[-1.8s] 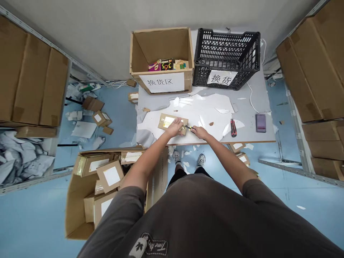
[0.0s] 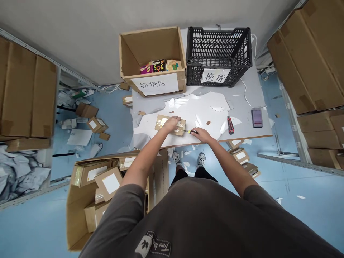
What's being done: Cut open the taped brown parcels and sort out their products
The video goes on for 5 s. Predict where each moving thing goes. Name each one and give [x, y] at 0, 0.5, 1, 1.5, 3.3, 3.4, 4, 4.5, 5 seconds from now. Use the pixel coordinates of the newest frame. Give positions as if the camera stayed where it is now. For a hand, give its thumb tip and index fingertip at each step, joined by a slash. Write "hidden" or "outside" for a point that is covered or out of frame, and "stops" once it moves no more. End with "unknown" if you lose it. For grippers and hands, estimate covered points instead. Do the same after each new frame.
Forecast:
yellow and black utility knife: [195, 133] [192, 129] [193, 128] [193, 127] [178, 117] [178, 115] [188, 127] [188, 122] [190, 127]
left hand: [177, 128]/[181, 121] [174, 128]/[179, 122] [174, 130]/[178, 123] [174, 129]/[178, 123] [165, 134]/[172, 129] [167, 133]/[172, 127] [174, 132]/[174, 122] stops
right hand: [191, 133]/[191, 132] [189, 130]/[188, 129] [189, 129]/[188, 127] [190, 129]/[189, 126] [172, 122]/[178, 118] [172, 119]/[178, 116] [182, 126]/[187, 130] [184, 125]/[188, 124] [182, 128]/[189, 129]

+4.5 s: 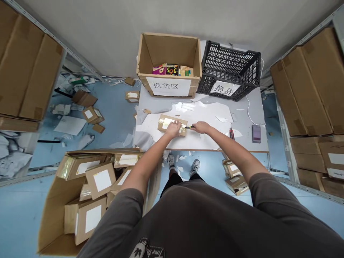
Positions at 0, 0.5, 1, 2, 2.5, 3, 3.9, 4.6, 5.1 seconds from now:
yellow and black utility knife: [193, 128] [196, 133] [196, 138] [197, 134] [195, 133] [194, 131] [193, 130] [192, 132] [191, 129]
left hand: [178, 136]/[181, 125] [178, 137]/[181, 125] [179, 137]/[182, 125] [180, 130]/[182, 125] stops
right hand: [189, 130]/[193, 130] [188, 132]/[194, 134] [188, 137]/[194, 140] [193, 132]/[195, 136] [192, 133]/[191, 134] [190, 132]/[191, 130] stops

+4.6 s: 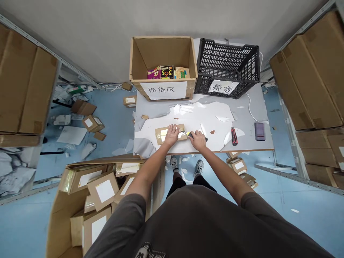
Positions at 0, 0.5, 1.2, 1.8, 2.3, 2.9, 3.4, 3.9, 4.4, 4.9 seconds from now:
small taped brown cardboard parcel: [170, 134] [170, 134] [171, 135] [170, 136] [171, 136] [167, 141] [170, 140] stops
yellow and black utility knife: [192, 135] [191, 132] [190, 129] [210, 135] [212, 137] stops
left hand: [179, 133]/[180, 128] [179, 133]/[180, 128] [179, 132]/[179, 128] [180, 132]/[179, 127] [180, 131]/[179, 127] [152, 133]/[154, 132] [170, 143]/[171, 144] [173, 154]/[172, 157] [177, 158]/[180, 153] [177, 157]/[180, 155]
right hand: [189, 137]/[191, 135] [189, 135]/[191, 132] [189, 132]/[190, 130] [209, 130]/[208, 132] [191, 135]/[193, 136] [170, 135]/[175, 129] [179, 138]/[182, 132] [182, 137]/[186, 136] [177, 139]/[173, 139] [172, 135]/[168, 127]

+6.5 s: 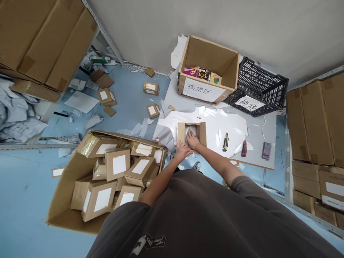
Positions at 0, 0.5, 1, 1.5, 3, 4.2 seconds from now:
small taped brown cardboard parcel: [192, 135] [192, 135] [192, 136] [192, 137] [180, 123] [180, 123]
clear plastic wrap: [191, 133] [192, 133] [191, 139] [192, 140] [210, 134] [220, 138]
left hand: [192, 151]/[191, 152] [192, 152]/[191, 152] [192, 153]/[190, 152] [192, 152]/[190, 152] [206, 148]/[207, 142] [202, 139]/[202, 133]
right hand: [188, 144]/[186, 135] [187, 145]/[185, 135] [186, 132]/[186, 128] [190, 136]/[187, 129] [207, 140]/[207, 143] [226, 149]/[226, 148]

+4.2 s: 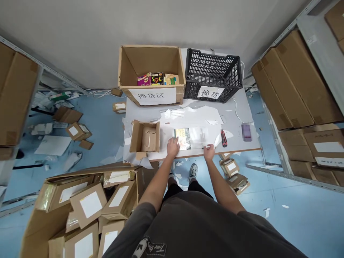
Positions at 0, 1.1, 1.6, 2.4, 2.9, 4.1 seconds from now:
green and yellow book: [182, 138] [183, 137] [183, 139] [183, 130] [182, 122] [179, 122]
left hand: [177, 145]/[176, 138] [180, 151]/[182, 142] [179, 143]/[175, 136] [177, 138]/[172, 127] [173, 138]/[162, 120] [178, 150]/[169, 123]
right hand: [204, 147]/[205, 145] [185, 151]/[185, 141] [185, 150]/[186, 142] [187, 147]/[186, 135] [185, 146]/[187, 132] [182, 154]/[183, 137]

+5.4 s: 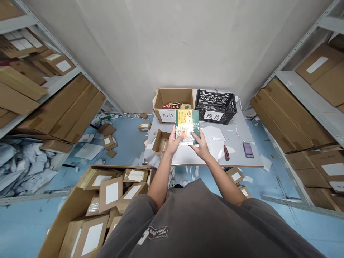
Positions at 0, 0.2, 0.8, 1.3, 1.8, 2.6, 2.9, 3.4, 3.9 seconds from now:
green and yellow book: [188, 127] [188, 125] [182, 106] stops
clear plastic wrap: [209, 148] [209, 148] [209, 148] [209, 148] [197, 150] [195, 153] [189, 150] [172, 136] [166, 144]
left hand: [184, 134]/[176, 120] [182, 136]/[176, 121] [175, 114]/[179, 103] [175, 113]/[177, 104] [184, 148]/[187, 142] [181, 160]/[184, 159] [184, 155]/[187, 155] [158, 150]/[162, 146] [158, 158]/[160, 155]
right hand: [189, 144]/[190, 132] [184, 142]/[187, 130] [180, 112]/[179, 103] [184, 106]/[184, 99] [201, 146]/[202, 140] [204, 158]/[203, 159] [191, 155]/[190, 157] [169, 135]/[171, 135] [161, 152]/[160, 150]

